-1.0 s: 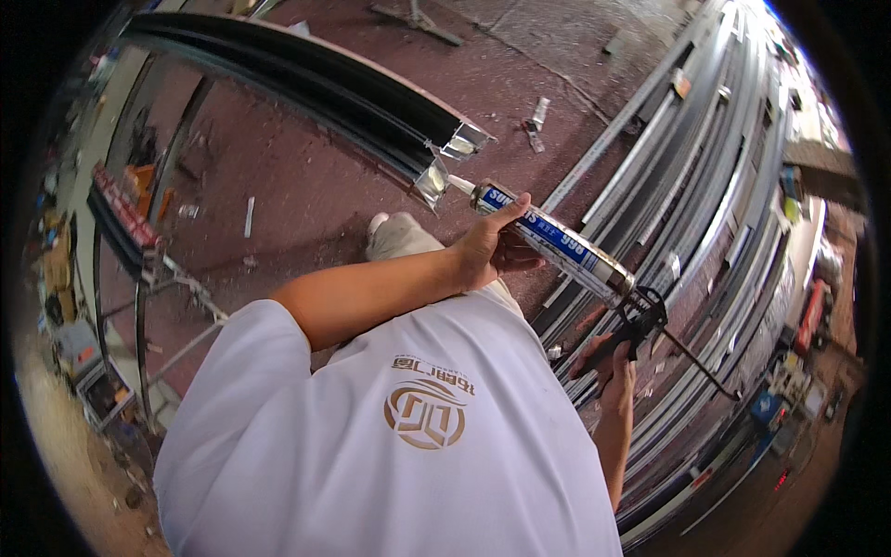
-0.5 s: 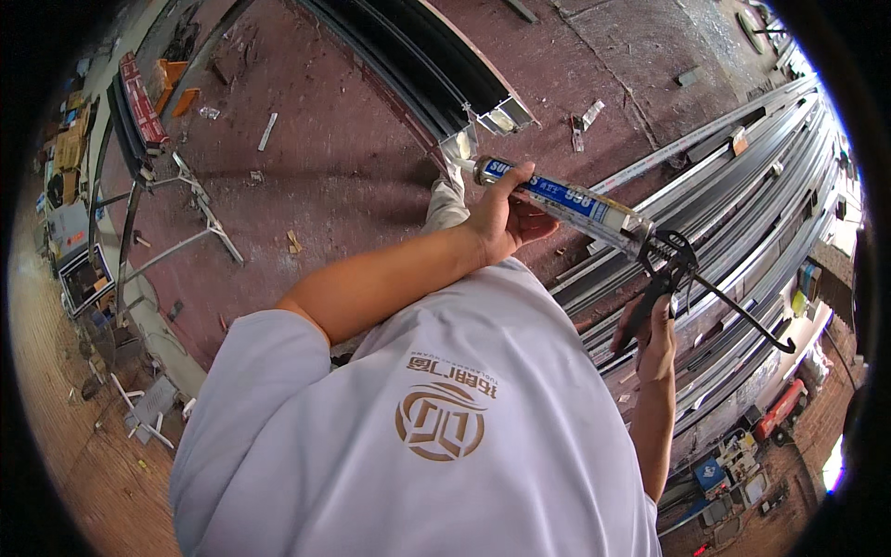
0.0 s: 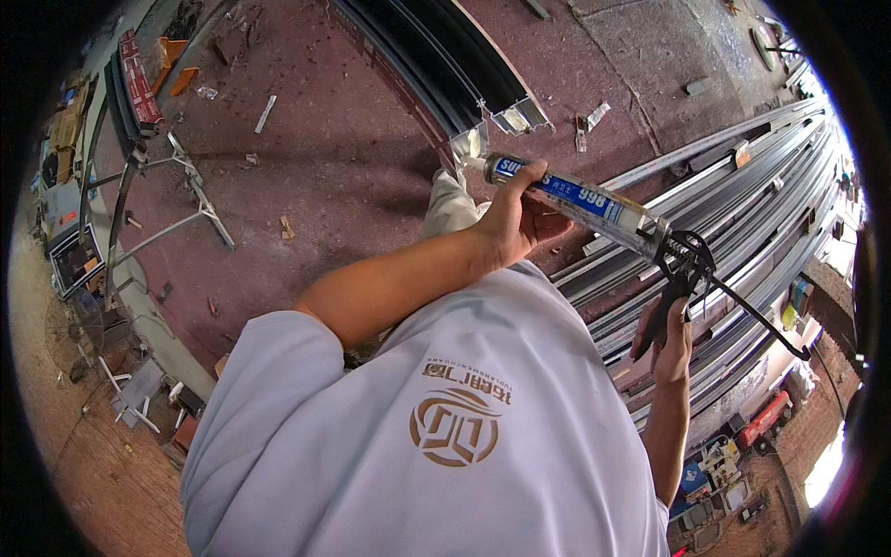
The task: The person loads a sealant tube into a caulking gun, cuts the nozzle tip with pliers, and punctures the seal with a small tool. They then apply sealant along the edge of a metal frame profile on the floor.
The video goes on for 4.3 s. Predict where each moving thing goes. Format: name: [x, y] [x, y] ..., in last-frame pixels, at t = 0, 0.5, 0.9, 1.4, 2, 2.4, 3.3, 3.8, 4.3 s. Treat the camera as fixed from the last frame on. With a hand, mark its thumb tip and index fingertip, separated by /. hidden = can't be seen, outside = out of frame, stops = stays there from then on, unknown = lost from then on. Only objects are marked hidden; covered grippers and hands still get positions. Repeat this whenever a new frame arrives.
caulking gun with blue-labeled sealant tube: [615, 219] [615, 219] [615, 218] [621, 228] [613, 230] [610, 232] [596, 258] [563, 262] [557, 263]
left hand: [539, 162]/[557, 186] [538, 161]/[555, 186] [540, 166]/[557, 192] [559, 163]/[571, 190] [553, 163]/[566, 190] [552, 167]/[566, 194] [567, 181]/[574, 207] [557, 188]/[554, 213] [555, 191]/[551, 215]
right hand: [686, 301]/[649, 312] [686, 304]/[650, 317] [686, 304]/[650, 322] [680, 318]/[633, 317] [668, 320]/[629, 326] [663, 324]/[625, 329] [619, 363]/[585, 342] [564, 375]/[532, 348] [548, 375]/[525, 350]

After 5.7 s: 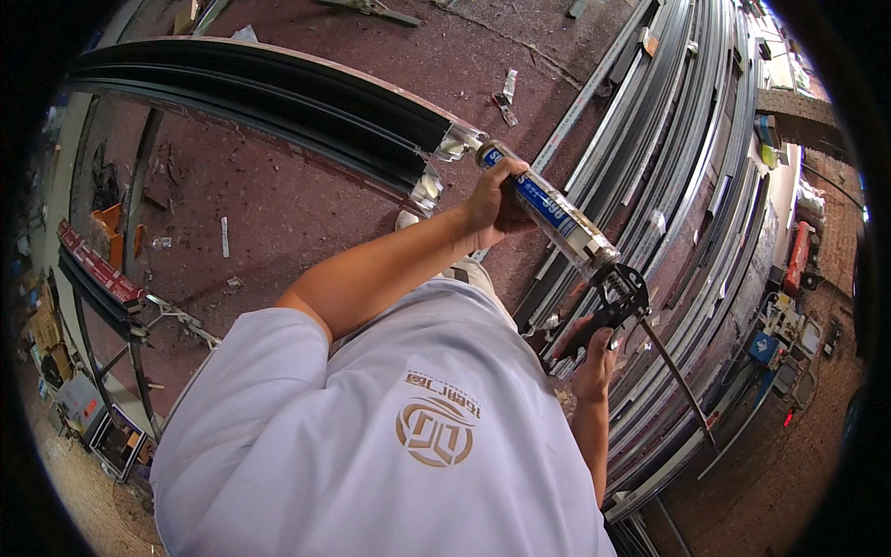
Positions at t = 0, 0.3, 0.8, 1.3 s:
right hand: [608, 333]/[575, 326] [606, 331]/[575, 328] [625, 354]/[584, 314] [629, 340]/[591, 305]

